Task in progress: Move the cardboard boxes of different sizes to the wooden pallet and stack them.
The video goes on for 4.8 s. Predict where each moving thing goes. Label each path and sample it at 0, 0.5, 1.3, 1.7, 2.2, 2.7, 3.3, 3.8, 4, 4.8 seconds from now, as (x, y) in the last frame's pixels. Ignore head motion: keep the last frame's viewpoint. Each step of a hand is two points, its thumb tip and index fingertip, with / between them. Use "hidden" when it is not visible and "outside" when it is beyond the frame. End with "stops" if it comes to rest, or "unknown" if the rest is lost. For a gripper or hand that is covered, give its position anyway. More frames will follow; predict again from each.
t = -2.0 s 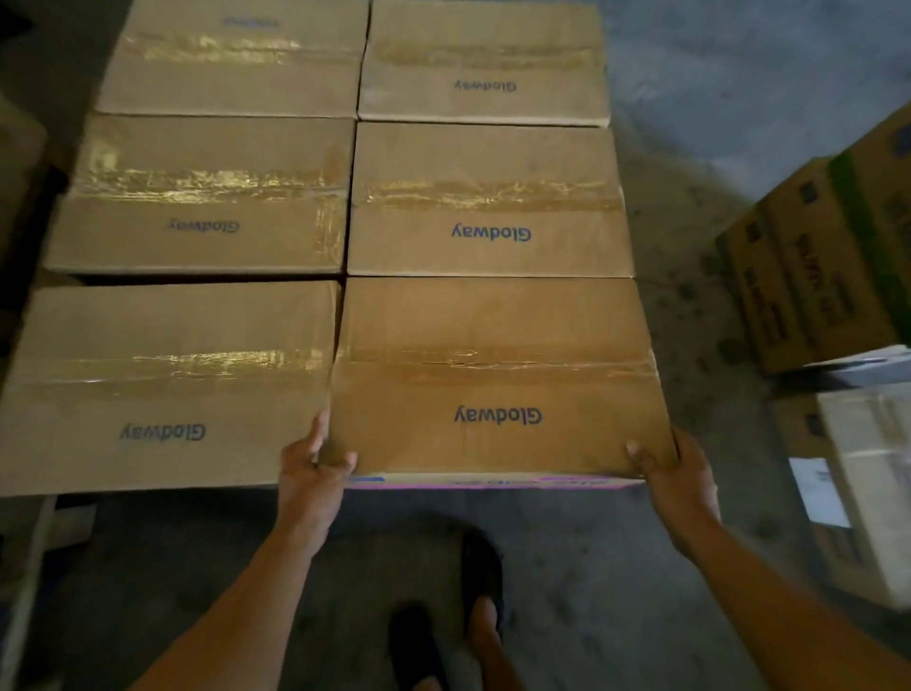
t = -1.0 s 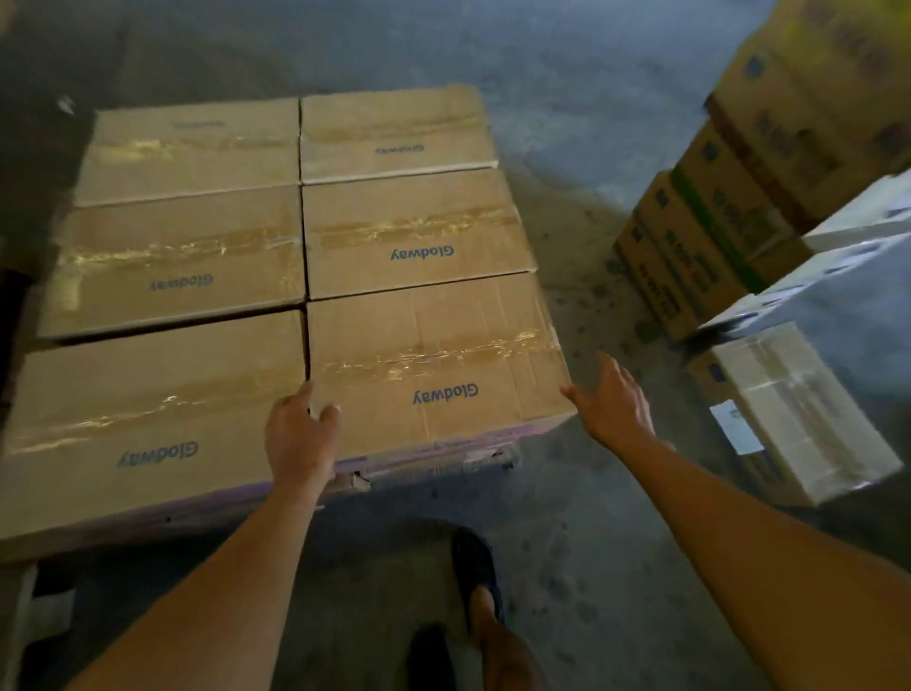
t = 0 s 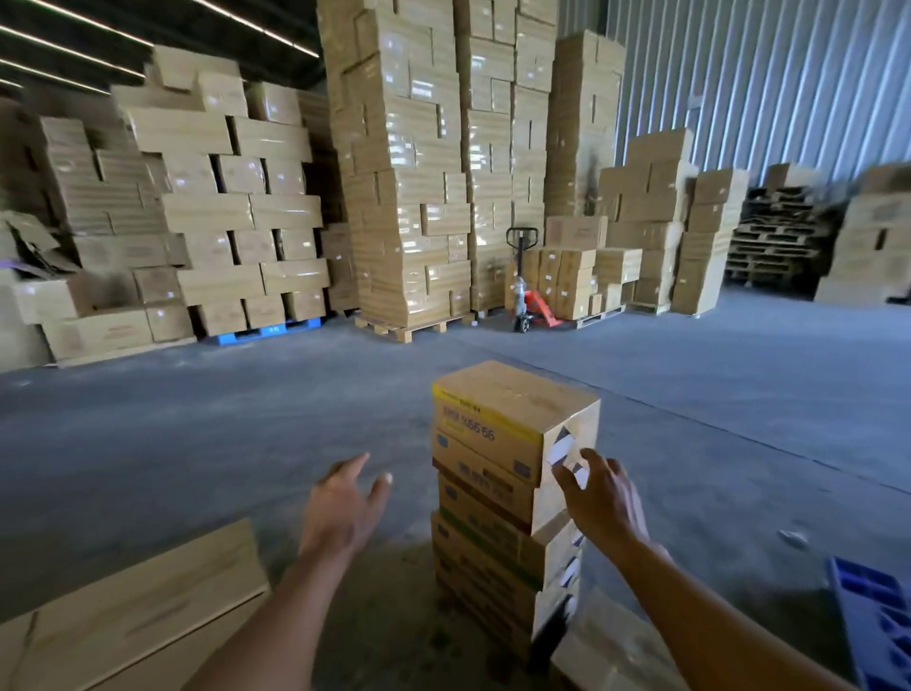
large cardboard box with yellow stripe: (515, 413) (515, 413) (519, 422) (514, 417) (489, 355) (408, 344) (315, 473) outside outside outside
left hand: (387, 476)/(367, 455) (462, 401)/(444, 391) (453, 379)/(441, 374) (452, 375)/(451, 383) (427, 331)/(423, 338) (356, 348)/(336, 352) (206, 536)/(164, 539) outside outside outside
right hand: (556, 460)/(578, 448) (559, 405)/(576, 400) (532, 414)/(565, 432) (529, 408)/(557, 427) (527, 353)/(548, 359) (478, 335)/(488, 338) (426, 448)/(432, 438) (335, 617)/(348, 584) outside/(295, 642) outside

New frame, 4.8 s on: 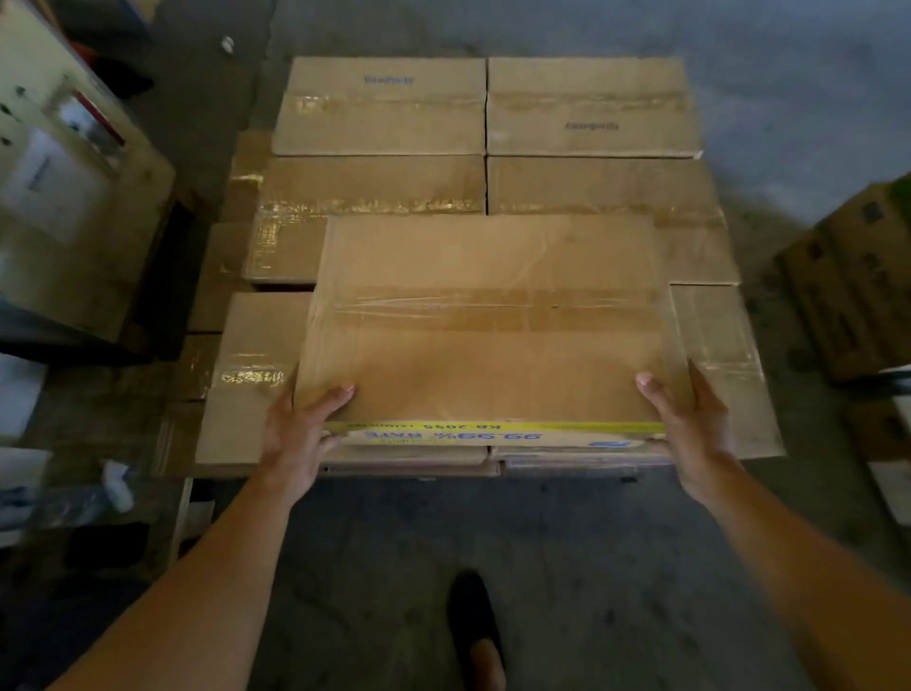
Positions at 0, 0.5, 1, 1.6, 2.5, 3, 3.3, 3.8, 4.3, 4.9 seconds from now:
large cardboard box with yellow stripe: (487, 325) (474, 342) (461, 347) stops
Glodway cardboard box with white label: (885, 449) (885, 449) (885, 449) (885, 449) (885, 449) (885, 449) (885, 449) outside outside outside
left hand: (354, 386)/(324, 360) (333, 411)/(306, 378) (338, 412)/(271, 379) outside outside outside outside outside outside outside
right hand: (638, 372)/(660, 355) (614, 395)/(646, 373) (653, 414)/(703, 394) unknown

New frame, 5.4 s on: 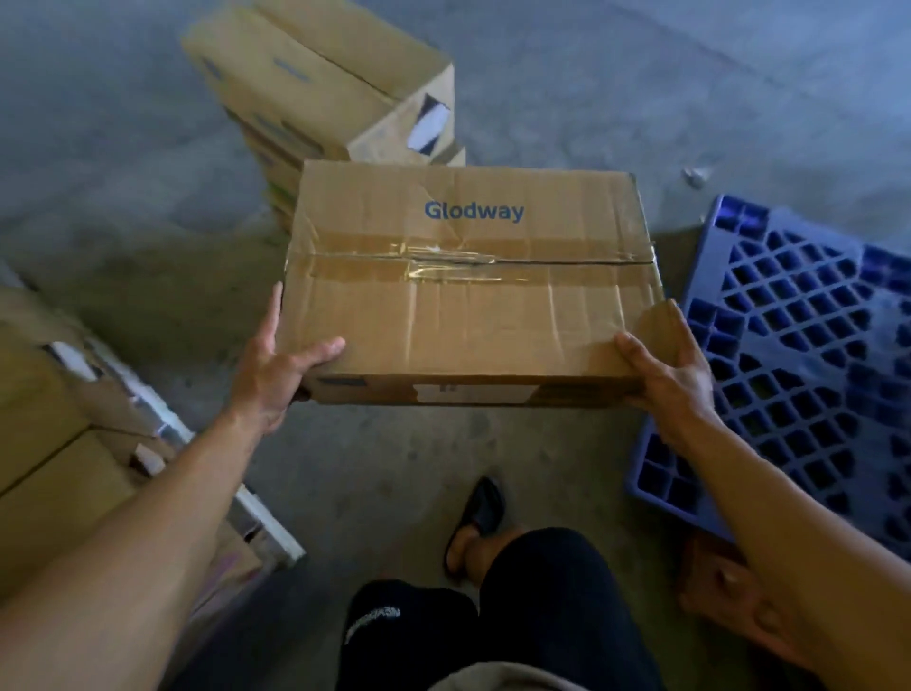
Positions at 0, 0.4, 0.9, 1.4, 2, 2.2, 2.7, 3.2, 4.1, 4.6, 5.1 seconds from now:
Glodway cardboard box with white label: (470, 278) (219, 370) outside outside (10, 517) outside (6, 537) (14, 542) stops
Glodway cardboard box with brown stripe: (327, 78) (327, 78) (327, 78) (327, 78) (327, 78) (327, 78) (327, 78) (327, 78) (327, 78) (327, 78) (336, 100)
left hand: (342, 342)/(283, 286) outside outside outside outside outside outside outside (130, 128)/(86, 104) (221, 74)/(196, 63) (243, 42)/(226, 29)
right hand: (619, 333)/(673, 295) (454, 393)/(509, 303) (229, 372)/(297, 266) (125, 399)/(179, 327) (69, 492)/(160, 411) (54, 494)/(145, 414) (128, 494)/(182, 429) (150, 457)/(192, 398) (346, 90)/(385, 71) (354, 89)/(400, 99) (358, 99)/(394, 123)

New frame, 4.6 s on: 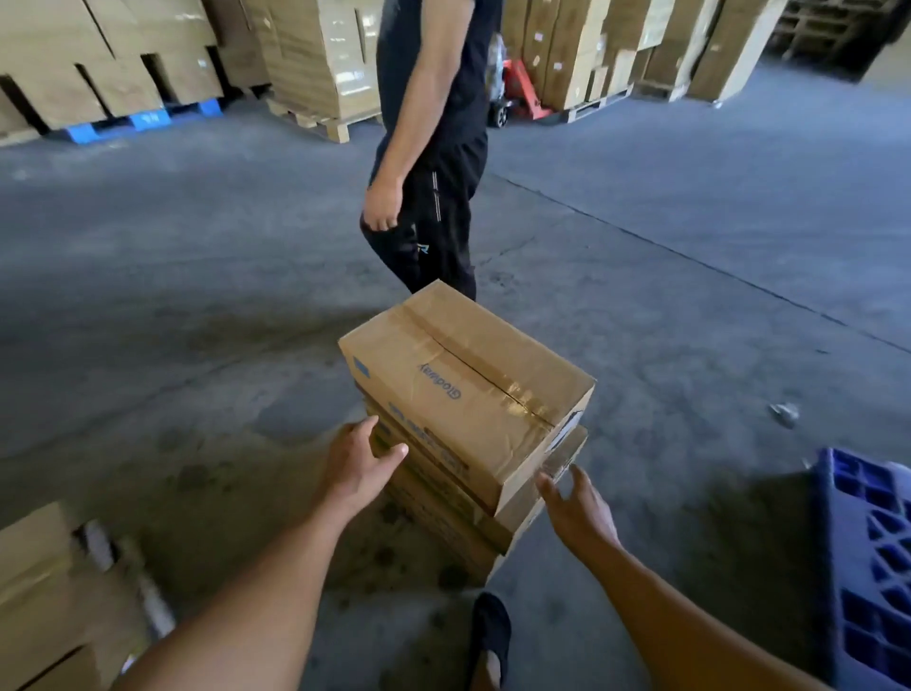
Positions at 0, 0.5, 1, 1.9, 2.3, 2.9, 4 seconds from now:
Glodway cardboard box with brown stripe: (467, 385) (463, 390) (474, 392) (413, 261) (319, 312) outside hidden
left hand: (405, 445)/(373, 417) (403, 366)/(384, 345) (380, 349)/(360, 315) (319, 264)/(290, 239) (192, 403)/(77, 392) unknown
right hand: (539, 466)/(571, 456) (513, 430)/(539, 441) (496, 434)/(525, 469) (499, 271)/(536, 264) (457, 313)/(478, 283) (327, 684)/(355, 550) outside

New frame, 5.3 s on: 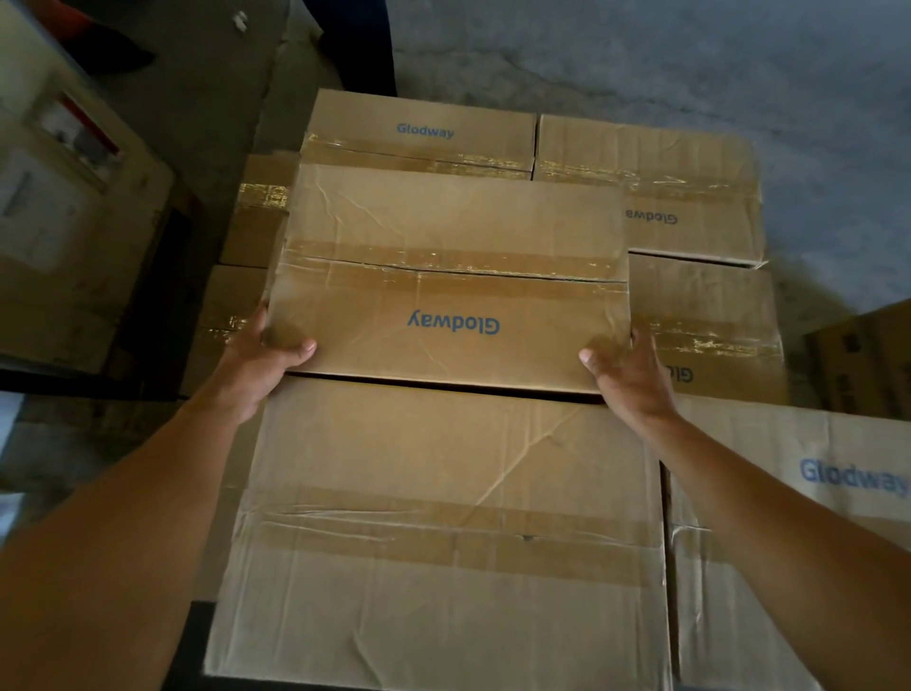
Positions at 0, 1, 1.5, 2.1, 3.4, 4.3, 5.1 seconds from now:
left hand: (321, 346)/(296, 311) outside outside outside outside outside outside
right hand: (580, 346)/(621, 334) outside outside outside outside outside outside

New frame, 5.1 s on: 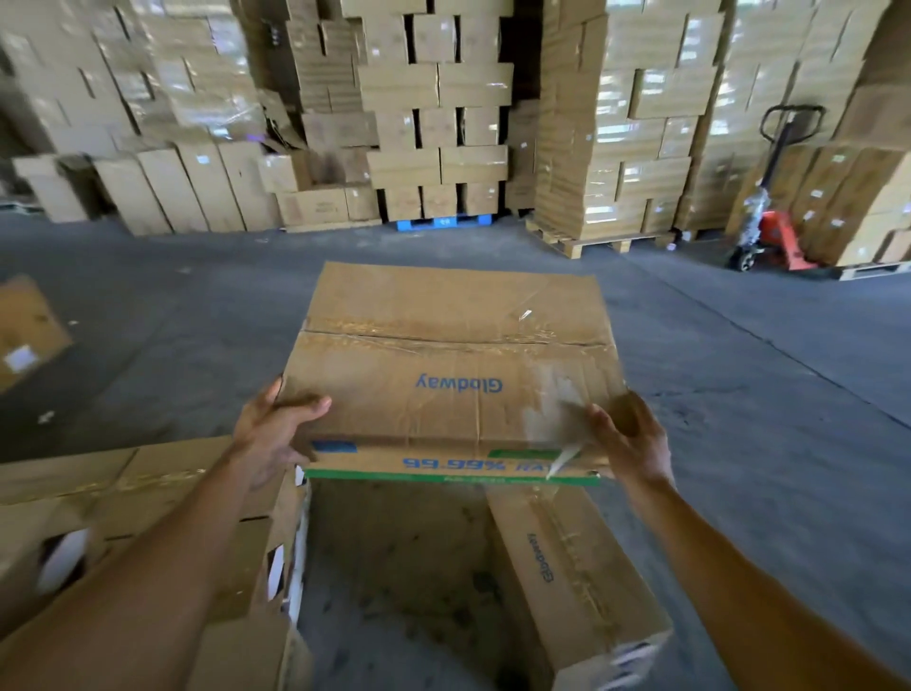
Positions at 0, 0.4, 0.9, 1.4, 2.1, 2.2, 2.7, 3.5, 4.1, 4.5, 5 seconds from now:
Glodway cardboard box with green stripe: (455, 368) (308, 440) (221, 457) (179, 511) (153, 543) (154, 545) (139, 557) (139, 557) hidden hidden hidden
left hand: (332, 400)/(289, 379) (116, 495)/(87, 457) (45, 525)/(33, 498) (31, 579)/(12, 564) (6, 623)/outside (8, 623)/outside (73, 548)/(56, 537) (319, 531)/(314, 490) (549, 439)/(538, 416) (550, 444)/(547, 435) (513, 496)/(512, 476)
right hand: (590, 405)/(602, 408) (477, 488)/(491, 491) (350, 475)/(376, 462) (276, 520)/(311, 500) (244, 575)/(281, 553) (247, 574)/(285, 552) (253, 509)/(277, 499) (532, 585)/(568, 565) (674, 500)/(708, 508) (626, 525)/(652, 553) (572, 593)/(594, 631)

